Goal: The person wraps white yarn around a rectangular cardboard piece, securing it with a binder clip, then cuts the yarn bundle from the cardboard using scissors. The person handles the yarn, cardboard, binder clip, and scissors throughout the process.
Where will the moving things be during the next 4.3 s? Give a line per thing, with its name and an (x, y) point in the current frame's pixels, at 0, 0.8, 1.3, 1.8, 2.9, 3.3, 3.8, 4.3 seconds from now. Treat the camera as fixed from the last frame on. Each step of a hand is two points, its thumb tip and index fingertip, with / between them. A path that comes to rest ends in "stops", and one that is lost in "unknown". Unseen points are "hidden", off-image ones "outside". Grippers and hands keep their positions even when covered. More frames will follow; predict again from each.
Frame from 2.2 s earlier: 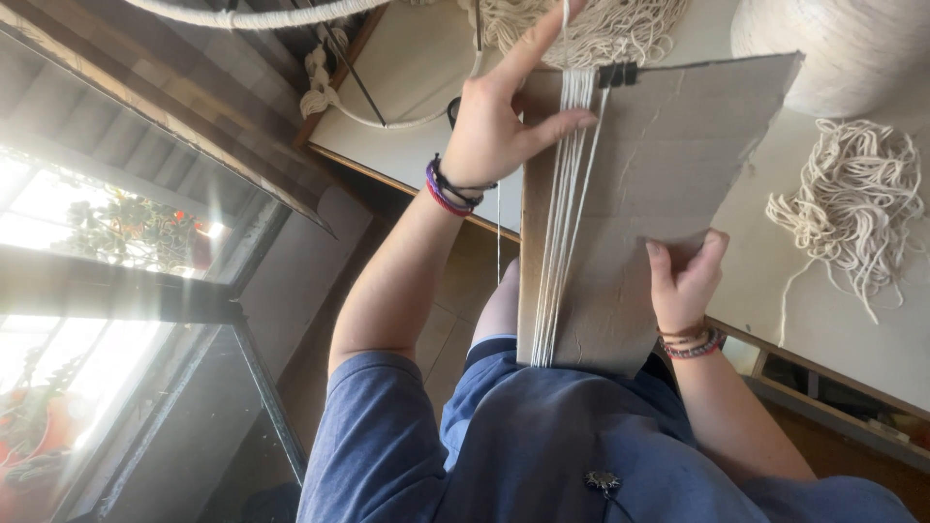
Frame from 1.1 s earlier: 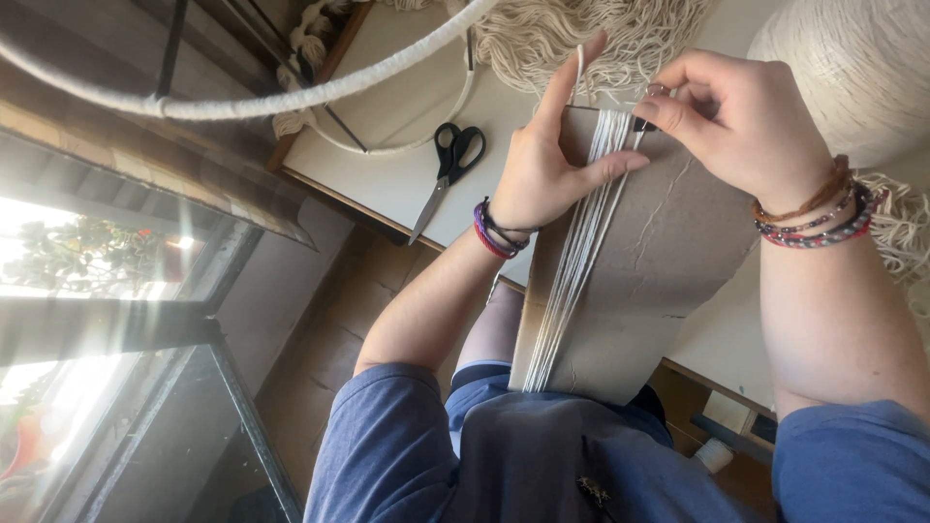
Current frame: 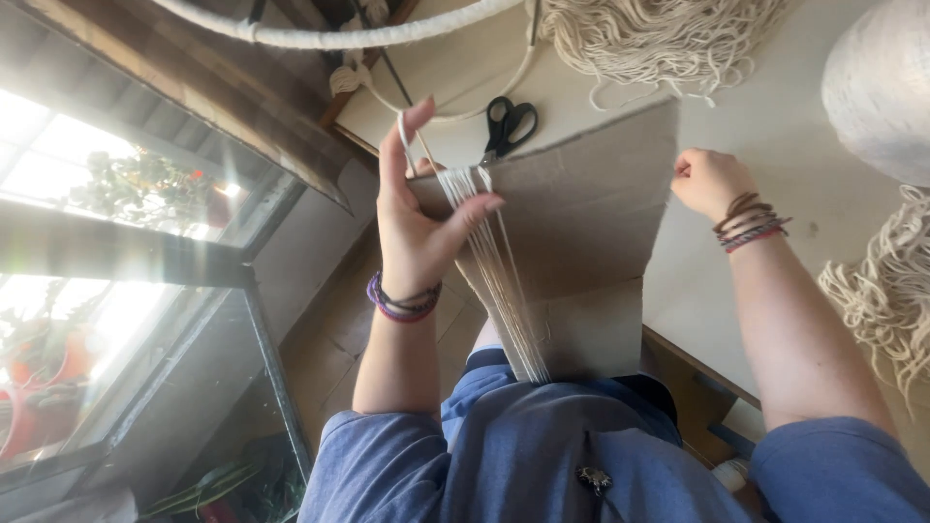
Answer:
rectangular cardboard piece: (567, 240) (480, 265) (515, 292) (562, 298) (541, 295) (557, 297) (565, 297) (563, 293)
looped white yarn bundle: (498, 276) (442, 258) (499, 274) (559, 288) (550, 290) (554, 291) (564, 294) (553, 288)
black-handled scissors: (503, 134) (483, 150) (532, 177) (675, 219) (647, 358) (631, 363) (599, 335) (685, 259)
left hand: (501, 202)/(423, 112) (465, 268)/(440, 207) (525, 289)/(516, 219) (573, 298)/(580, 245) (560, 284)/(570, 245) (563, 285)/(583, 251) (572, 283)/(594, 254) (566, 295)/(568, 237)
right hand: (682, 180)/(677, 175) (524, 128)/(496, 123) (579, 181)/(571, 160) (678, 247)/(677, 224) (663, 418)/(661, 333) (643, 405)/(638, 335) (606, 382)/(607, 308) (695, 295)/(710, 249)

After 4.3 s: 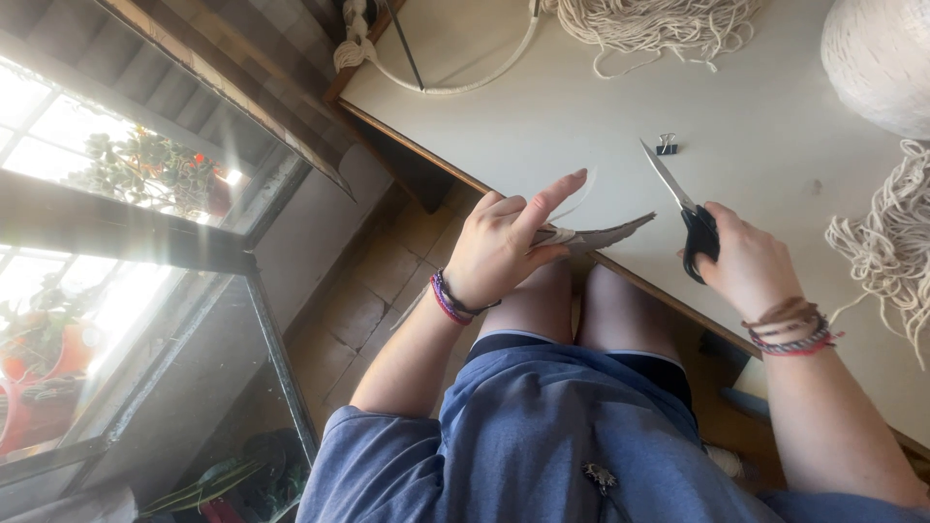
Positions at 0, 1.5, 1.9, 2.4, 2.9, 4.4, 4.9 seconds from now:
rectangular cardboard piece: (570, 241) (577, 279) (587, 289) (591, 281) (644, 282) (750, 290) (724, 223)
looped white yarn bundle: (559, 237) (596, 251) (585, 273) (583, 264) (667, 243) (700, 244) (500, 157)
black-handled scissors: (687, 209) (620, 204) stops
left hand: (572, 246)/(573, 182) (610, 303)/(569, 121) (399, 210)/(391, 178) (602, 363)/(638, 359) (680, 271)/(667, 212) (699, 256)/(693, 256) (500, 170)/(511, 185)
right hand: (697, 252)/(710, 207) (629, 239)/(607, 216) (660, 236)/(647, 221) (653, 222)/(645, 204) (696, 245)/(701, 222) (754, 261)/(759, 252) unknown

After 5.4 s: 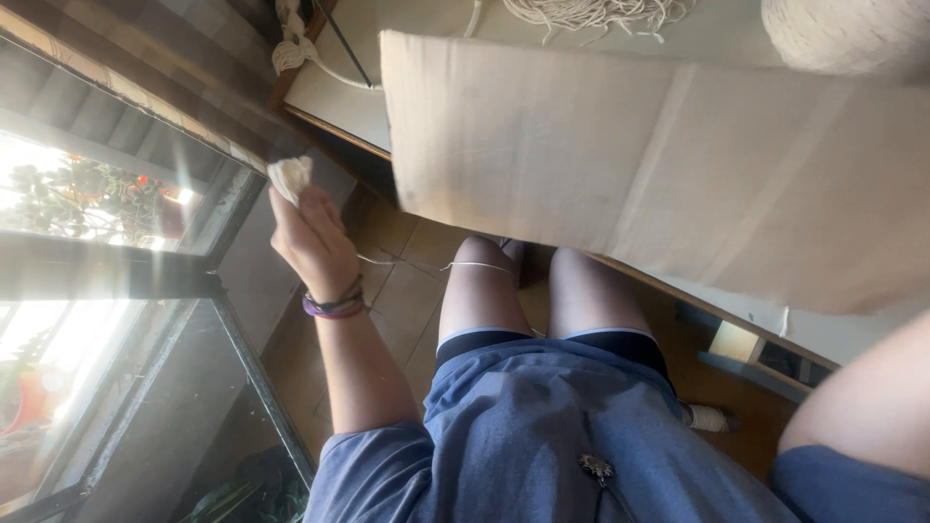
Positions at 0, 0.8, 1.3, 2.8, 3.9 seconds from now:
rectangular cardboard piece: (668, 167) (548, 197) stops
looped white yarn bundle: (292, 180) (557, 216) (582, 154) (593, 260) (563, 235)
black-handled scissors: (621, 195) (656, 171) (693, 109) (653, 325) (660, 230)
left hand: (297, 191)/(322, 198) (558, 225)/(552, 227) (577, 166)/(573, 179) (588, 280)/(581, 264) (567, 258)/(579, 255)
right hand: (850, 146)/(863, 132) (693, 213)/(712, 207) (727, 179)/(714, 129) (703, 370)/(612, 333) (668, 255)/(671, 214)

